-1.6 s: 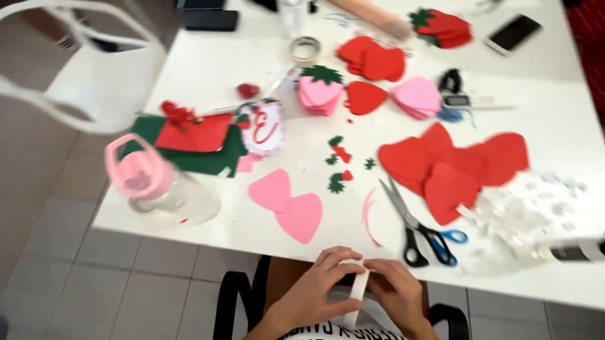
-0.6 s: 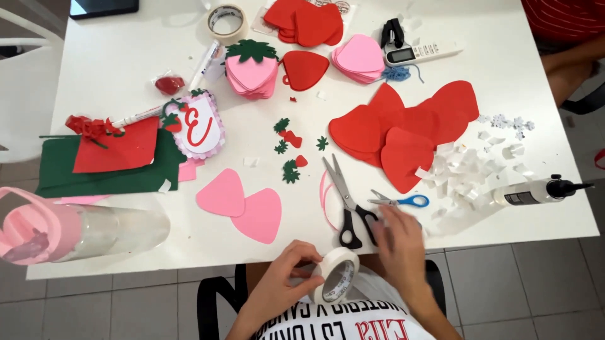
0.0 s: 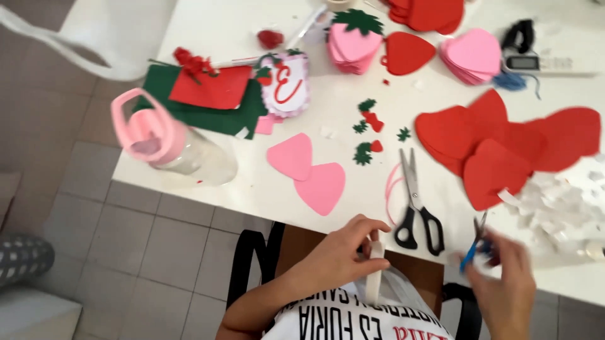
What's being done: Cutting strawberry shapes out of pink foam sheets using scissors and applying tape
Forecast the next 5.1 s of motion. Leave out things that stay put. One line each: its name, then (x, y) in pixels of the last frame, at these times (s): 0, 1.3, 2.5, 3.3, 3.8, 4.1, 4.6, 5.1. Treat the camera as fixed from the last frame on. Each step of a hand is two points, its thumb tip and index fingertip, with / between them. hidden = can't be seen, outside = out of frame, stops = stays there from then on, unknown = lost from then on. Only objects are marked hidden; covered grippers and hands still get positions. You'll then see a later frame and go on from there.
white tape roll: (374, 273) (362, 255) (381, 264) (386, 252) (390, 250) (390, 254) (374, 247) (446, 200)
small blue-handled scissors: (475, 244) (391, 238) (428, 273) (417, 250) (444, 221) (456, 219) (452, 204) (452, 205)
small strip of white tape: hidden hidden hidden (392, 227) (427, 217) hidden hidden hidden
left hand: (387, 263)/(389, 233) (365, 252)/(367, 207) (385, 265)/(394, 230) (389, 259)/(403, 217) (392, 264)/(401, 206) (380, 247)/(384, 192) (382, 243)/(375, 219) (369, 199)/(368, 176)
right hand: (463, 259)/(480, 232) (369, 248)/(384, 244) (412, 297)/(414, 273) (417, 277)/(423, 269) (437, 251)/(435, 204) (458, 237)/(466, 198) (451, 225)/(458, 216) (468, 193)/(481, 185)

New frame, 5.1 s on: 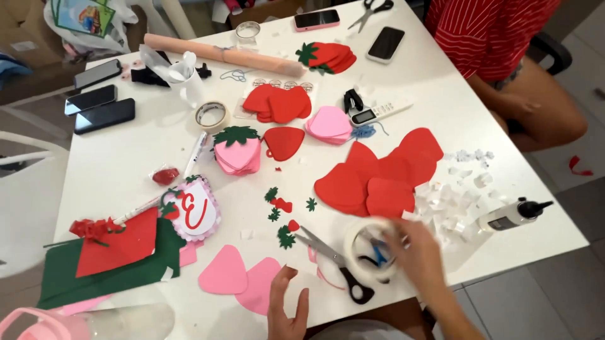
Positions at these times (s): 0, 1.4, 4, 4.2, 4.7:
white tape roll: (372, 249) (388, 221) stops
left hand: (306, 290)/(291, 273) (270, 308)/(253, 289) unknown
right hand: (384, 236)/(389, 224) (281, 285)/(283, 288) unknown

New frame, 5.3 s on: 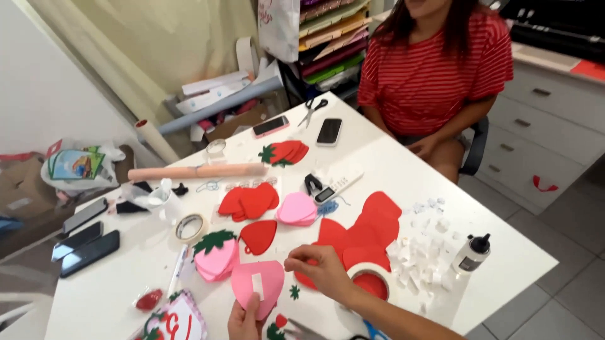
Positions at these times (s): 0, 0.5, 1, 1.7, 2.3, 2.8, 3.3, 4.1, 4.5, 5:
pink foam strawberry shape: (257, 286) (280, 277) (276, 277) (287, 283) (285, 283) (287, 287) (287, 288) (276, 282) (281, 286) (276, 290)
small strip of white tape: (257, 286) (283, 279) (279, 278) (289, 281) (288, 282) (290, 285) (290, 284) (286, 283) (284, 283) (282, 288)
left hand: (255, 294)/(253, 286) (286, 306)/(277, 296) (286, 302)/(262, 292) (288, 302)/(277, 297) (282, 303)/(276, 299) (290, 309)/(269, 299) (292, 311)/(268, 302) (280, 306)/(264, 301) stops
right hand: (286, 262)/(285, 266) (288, 282)/(290, 278) (287, 291)/(283, 286) (286, 297)/(286, 294) (285, 296)/(285, 296) (287, 301)/(285, 300) (287, 303)/(286, 301) (283, 297)/(282, 295) (287, 302)/(285, 301) (292, 296)/(292, 302)

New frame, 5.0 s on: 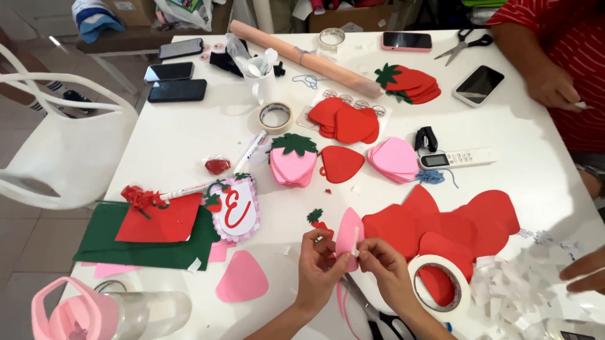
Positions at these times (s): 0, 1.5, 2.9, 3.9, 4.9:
pink foam strawberry shape: (349, 237) (317, 247) (291, 309) (285, 315) (279, 292)
pink foam strawberry shape: (242, 279) (242, 279) (242, 339) (309, 300) (287, 314)
small strip of white tape: (355, 238) (316, 247) (293, 309) (290, 310) hidden
left hand: (349, 254)/(331, 238) (310, 273)/(299, 244) outside outside/(263, 313) outside/(253, 303)
right hand: (362, 252)/(359, 257) (427, 207)/(434, 206) (509, 227)/(472, 192) (323, 284)/(317, 267) (302, 304)/(297, 283)

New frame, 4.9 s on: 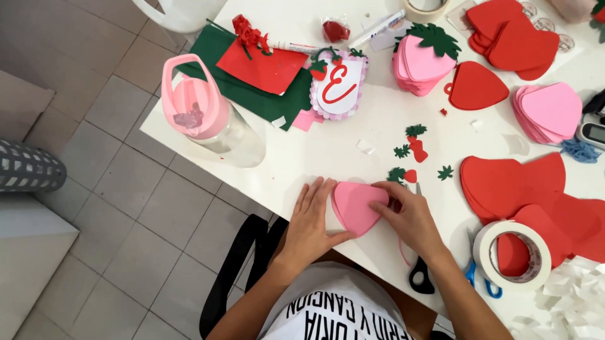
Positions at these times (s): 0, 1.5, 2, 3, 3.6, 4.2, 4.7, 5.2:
pink foam strawberry shape: (336, 203) (336, 203) (336, 203) (360, 206) (360, 205) (364, 208) (350, 220) (375, 211)
pink foam strawberry shape: (360, 206) (361, 208) (361, 206) (362, 206) (361, 206) (367, 210) (357, 225) (393, 219)
left hand: (359, 234)/(332, 181) (351, 232)/(336, 181) (352, 231)/(335, 181) (351, 232)/(342, 187) (351, 232)/(343, 190) (361, 220)/(360, 214) (350, 227)/(343, 189) (369, 208)/(359, 186)
right hand: (372, 206)/(374, 186) (373, 208)/(372, 188) (375, 207)/(373, 189) (371, 206)/(373, 186) (369, 207)/(373, 188) (411, 187)/(417, 188) (417, 184)/(419, 194) (397, 215)/(401, 186)

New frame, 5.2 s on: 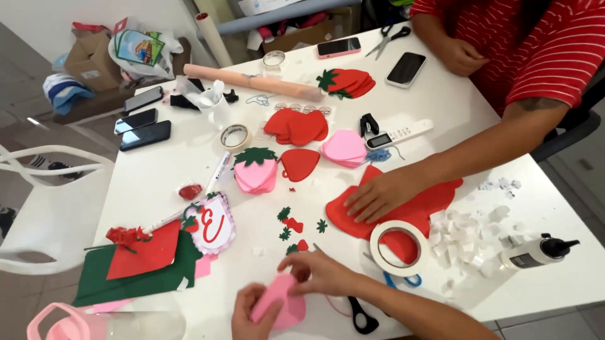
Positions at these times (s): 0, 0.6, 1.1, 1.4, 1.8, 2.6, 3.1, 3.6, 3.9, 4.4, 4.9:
large black-handled scissors: (353, 301) (353, 301) (353, 286) (370, 286) (362, 164) (289, 189) (288, 197) (293, 194) (293, 193) (296, 190) (287, 198)
pink foam strawberry shape: (281, 301) (280, 196) (276, 200) (267, 200) (292, 182) (233, 177) (241, 177) (237, 178) stops
pink foam strawberry shape: (282, 302) (280, 197) (275, 202) (267, 202) (291, 185) (232, 180) (241, 180) (235, 181) stops
left hand: (282, 301)/(266, 289) (273, 199)/(273, 195) (276, 206)/(276, 201) (267, 206)/(268, 210) (295, 201)/(287, 185) (240, 183)/(252, 198) (250, 186)/(258, 201) (244, 188)/(250, 195) (243, 188)/(247, 191) stops
right hand: (291, 293)/(280, 270) (349, 246)/(348, 234) (367, 321)/(364, 277) (363, 327)/(363, 279) (323, 195)/(350, 174) (279, 247)/(285, 207) (279, 250)/(287, 210) (286, 250)/(292, 210) (286, 249)/(292, 210) (290, 247)/(299, 213) (284, 258)/(289, 211)

